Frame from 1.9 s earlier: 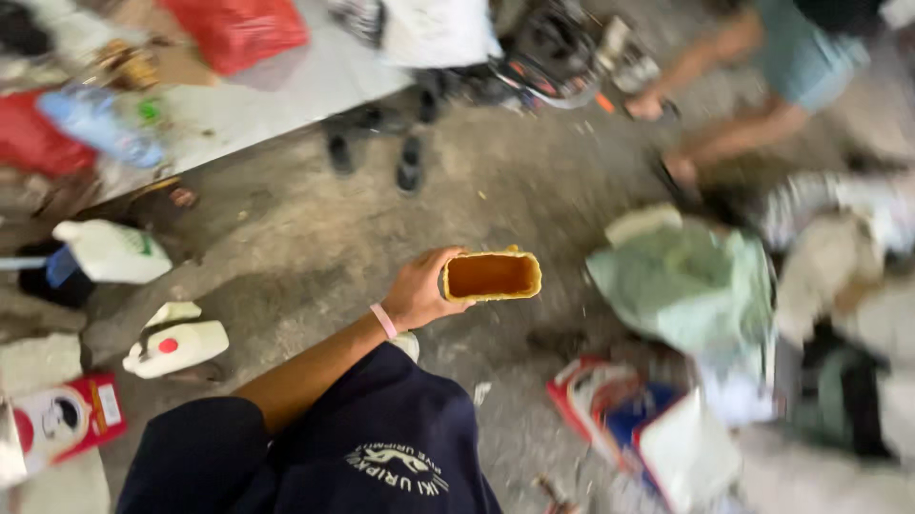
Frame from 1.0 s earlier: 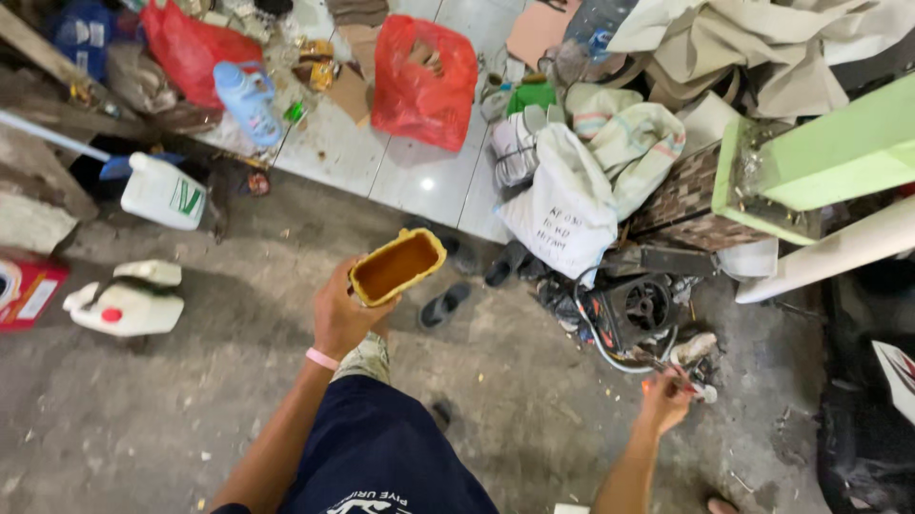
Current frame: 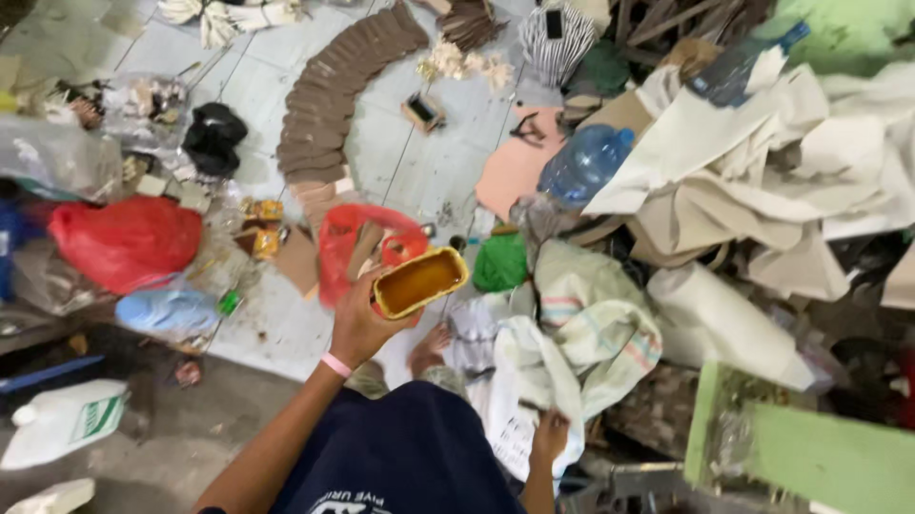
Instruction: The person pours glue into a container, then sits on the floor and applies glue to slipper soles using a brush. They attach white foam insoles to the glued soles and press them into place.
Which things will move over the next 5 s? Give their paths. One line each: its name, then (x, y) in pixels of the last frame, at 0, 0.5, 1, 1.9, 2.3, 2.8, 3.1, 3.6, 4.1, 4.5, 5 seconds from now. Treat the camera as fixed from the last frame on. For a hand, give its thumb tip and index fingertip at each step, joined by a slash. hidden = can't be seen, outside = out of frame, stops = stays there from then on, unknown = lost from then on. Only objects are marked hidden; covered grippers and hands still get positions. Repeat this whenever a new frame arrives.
yellow rectangular glue container: (420, 281) (493, 65) outside outside outside outside outside outside outside outside outside
red-handled glue brush: (540, 410) (574, 243) hidden hidden hidden outside outside outside outside outside outside
left hand: (419, 311)/(389, 269) (483, 120)/(456, 82) outside outside outside outside outside outside outside outside outside
right hand: (550, 384)/(557, 386) (585, 232)/(583, 233) (588, 141)/(582, 155) outside outside outside outside outside outside outside outside

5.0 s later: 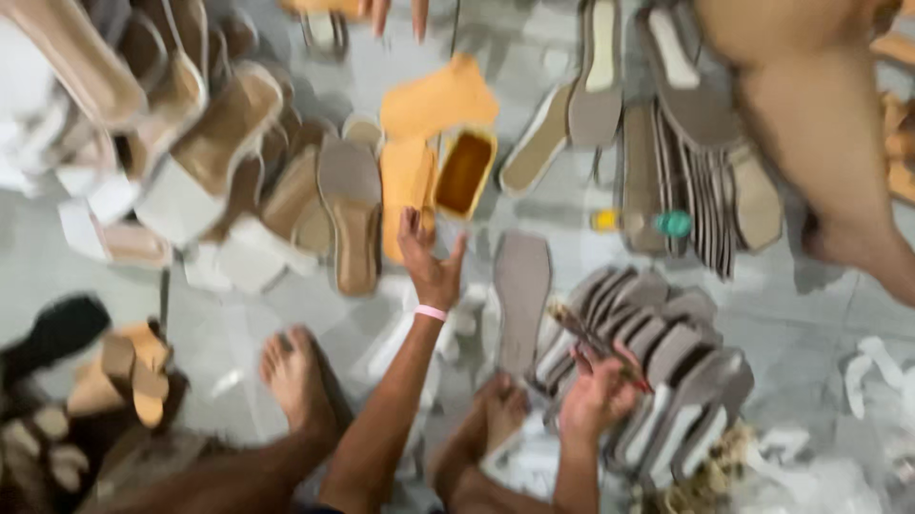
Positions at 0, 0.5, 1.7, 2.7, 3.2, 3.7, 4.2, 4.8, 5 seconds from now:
red-handled glue brush: (600, 347) (630, 319) outside (506, 306) (480, 331) (482, 334) (480, 334) (506, 322) (566, 229)
taupe slipper sole with white logo: (522, 300) (503, 290) (344, 505) (416, 372) (429, 365) (428, 365) (427, 368) (416, 382) (381, 386)
left hand: (465, 235)/(409, 211) (516, 332)/(485, 281) (434, 400)/(345, 348) (446, 366)/(401, 329) (437, 349)/(415, 328) (428, 346)/(413, 329) (432, 348)/(407, 328) (427, 341)/(424, 329) (399, 343)/(400, 326)
right hand: (615, 365)/(618, 347) (657, 346)/(658, 319) outside (522, 311)/(521, 284) (493, 334)/(486, 313) (497, 338)/(486, 316) (495, 337)/(486, 315) (518, 327)/(514, 307) (590, 235)/(589, 211)

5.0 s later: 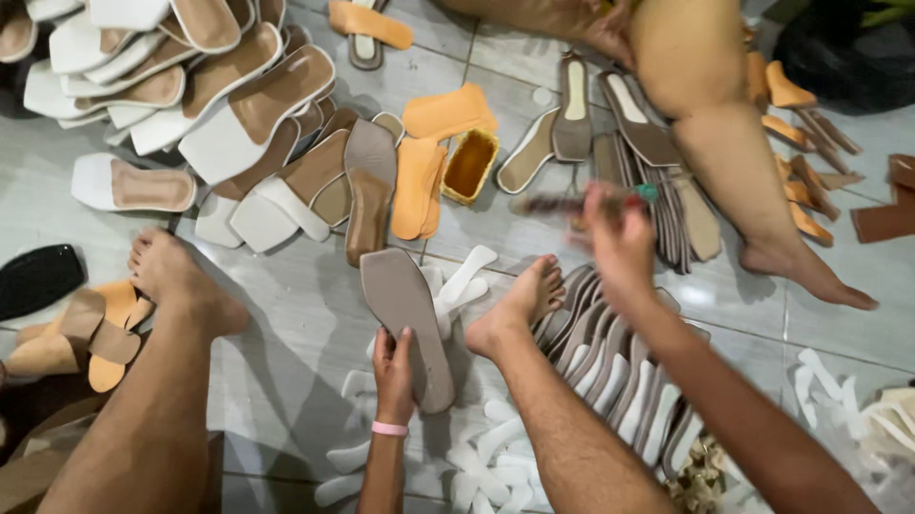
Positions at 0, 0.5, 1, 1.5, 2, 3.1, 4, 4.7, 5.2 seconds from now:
red-handled glue brush: (575, 204) (492, 170) (472, 174) (508, 161) (525, 162) (442, 301) (448, 377) (434, 306) (438, 370)
taupe slipper sole with white logo: (409, 328) (404, 327) (408, 328) (402, 327) (403, 324) (399, 296) (384, 286) (402, 291) (386, 295)
left hand: (407, 330)/(407, 317) (385, 323)/(396, 301) (381, 324)/(406, 302) (374, 326)/(409, 305) (373, 326)/(415, 305) (340, 314)/(393, 279) (340, 302)/(390, 272) (362, 306)/(423, 290) (345, 305)/(405, 282)
right hand: (597, 202)/(591, 193) (485, 172)/(491, 162) (465, 178)/(470, 169) (503, 158)/(508, 152) (518, 163)/(522, 156) (449, 301)/(437, 290) (453, 387)/(439, 368) (435, 308)/(429, 296) (437, 384)/(430, 362)

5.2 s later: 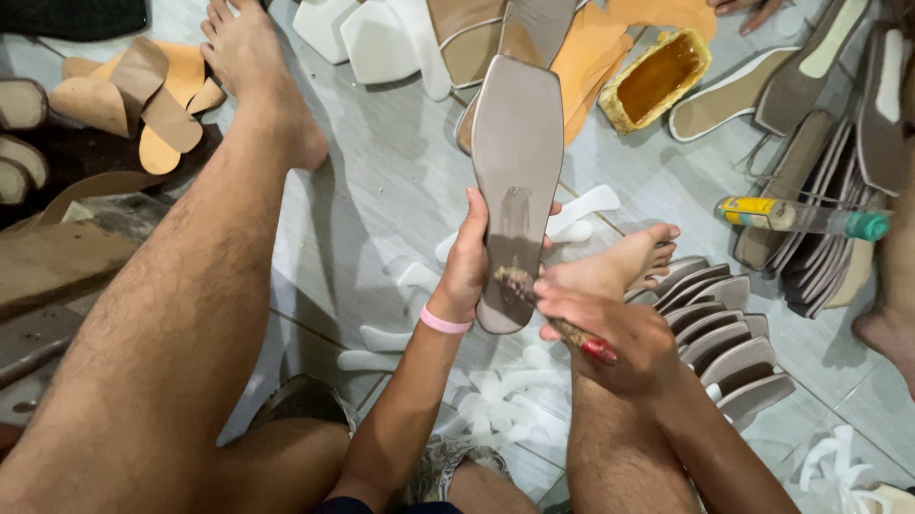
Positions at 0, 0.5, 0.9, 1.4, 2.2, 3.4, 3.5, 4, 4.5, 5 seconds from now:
red-handled glue brush: (556, 314) (586, 294) (557, 346) (593, 264) (613, 250) (547, 358) (554, 362) (556, 335) (600, 252) (591, 302)
taupe slipper sole with white logo: (515, 194) (525, 193) (514, 191) (536, 202) (542, 206) (508, 194) (509, 196) (521, 193) (544, 214) (532, 215)
left hand: (467, 186)/(539, 187) (473, 190)/(553, 192) (465, 186)/(539, 188) (487, 198)/(564, 209) (490, 204)/(560, 216) (462, 186)/(539, 186) (462, 187)/(538, 187) (470, 195)/(548, 197) (493, 213)/(558, 222) (485, 209)/(560, 217)
right hand: (546, 327)/(554, 303) (570, 301)/(578, 280) (547, 361)/(551, 329) (573, 278)/(588, 253) (587, 259)/(602, 236) (554, 361)/(546, 339) (567, 375)/(552, 344) (548, 353)/(550, 320) (583, 252)/(586, 247) (575, 322)/(585, 294)

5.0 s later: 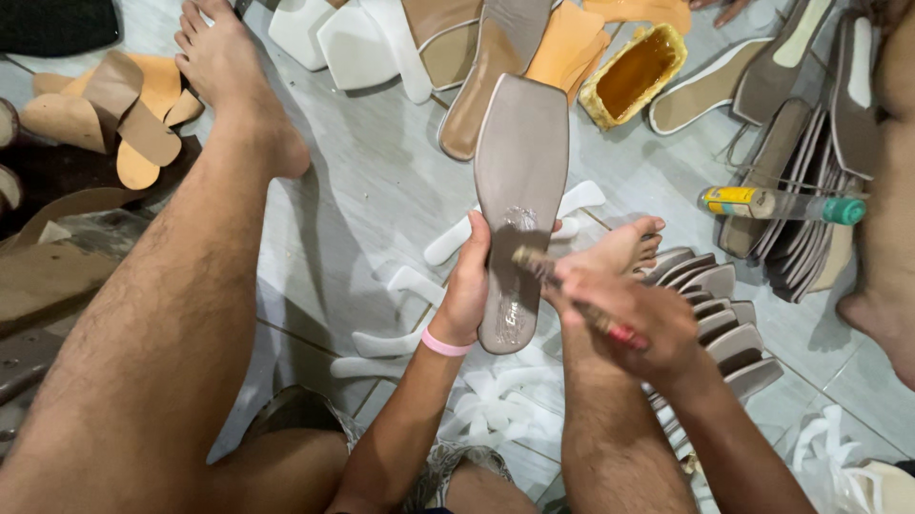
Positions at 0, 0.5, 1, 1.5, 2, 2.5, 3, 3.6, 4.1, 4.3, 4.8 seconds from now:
red-handled glue brush: (579, 297) (599, 262) (563, 309) (676, 181) (634, 181) (676, 203) (588, 236) (625, 240) (606, 248) (591, 285) (601, 248)
taupe slipper sole with white logo: (518, 213) (531, 218) (515, 217) (481, 215) (461, 219) (477, 217) (477, 210) (461, 188) (481, 197) stops
white foam insole strip: (578, 200) (578, 200) (578, 200) (578, 200) (578, 200) (578, 200) (578, 200) (612, 197) stops
white foam insole strip: (546, 232) (546, 232) (546, 232) (546, 232) (546, 232) (546, 232) (546, 232) (553, 230) (568, 245) (556, 256) (557, 273)
left hand: (470, 209)/(546, 214) (479, 212)/(551, 227) (468, 210)/(541, 220) (447, 205)/(488, 210) (452, 219)/(447, 209) (486, 238)/(447, 202) (475, 277)/(437, 199) (478, 264)/(426, 193) (495, 269)/(449, 199) stops
right hand: (565, 317)/(572, 289) (590, 267)/(593, 255) (565, 317)/(562, 301) (708, 179)/(697, 170) (662, 187)/(661, 181) (699, 174)/(704, 168) (543, 254)/(542, 224) (589, 243)/(583, 231) (561, 261)/(561, 245) (555, 292)/(546, 283) (555, 244)/(556, 230)

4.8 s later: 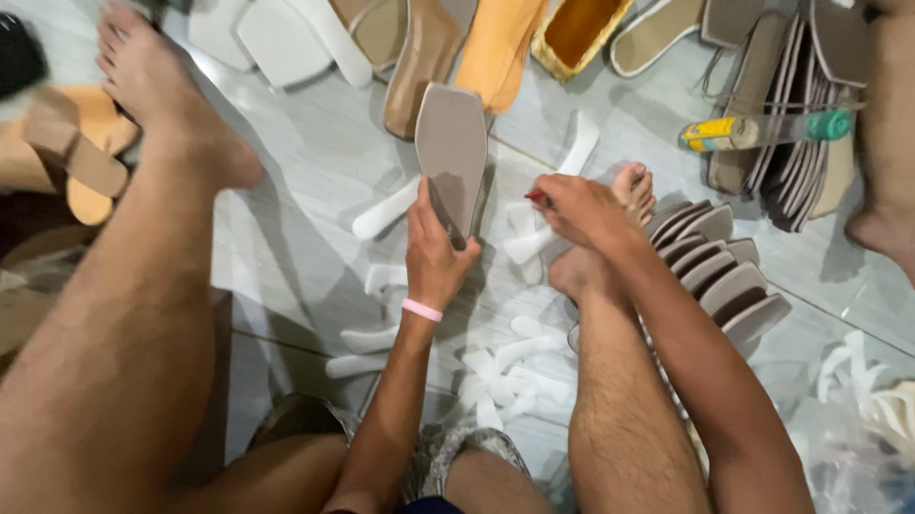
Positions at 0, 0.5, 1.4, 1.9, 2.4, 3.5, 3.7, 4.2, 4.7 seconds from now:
red-handled glue brush: (583, 206) (649, 201) (603, 218) (625, 209) (618, 195) (587, 245) (613, 236) (614, 178) (560, 188)
taupe slipper sole with white logo: (452, 171) (513, 176) stops
white foam insole strip: (386, 213) (431, 194) (431, 210) (381, 197) (334, 214) stops
white foam insole strip: hidden hidden hidden hidden hidden (498, 296) (542, 270) (559, 216) (517, 222)
white foam insole strip: (538, 240) (546, 196) (546, 196) (546, 196) (546, 196) (546, 196) (546, 196) (546, 196) hidden
left hand: (473, 242)/(420, 178) (461, 223)/(431, 180) (452, 229)/(444, 186) (393, 183)/(402, 174) (355, 209)/(306, 193) (481, 290)/(494, 286) (529, 282)/(533, 285) (441, 236)/(429, 215) (479, 283)/(479, 270)
right hand: (535, 209)/(534, 194) (597, 200)/(606, 185) (564, 228)/(572, 205) (574, 207)/(593, 184) (561, 188)/(578, 170) (564, 250)/(571, 228) (576, 255)/(577, 212) (586, 190)/(597, 180) (539, 201)/(559, 196)

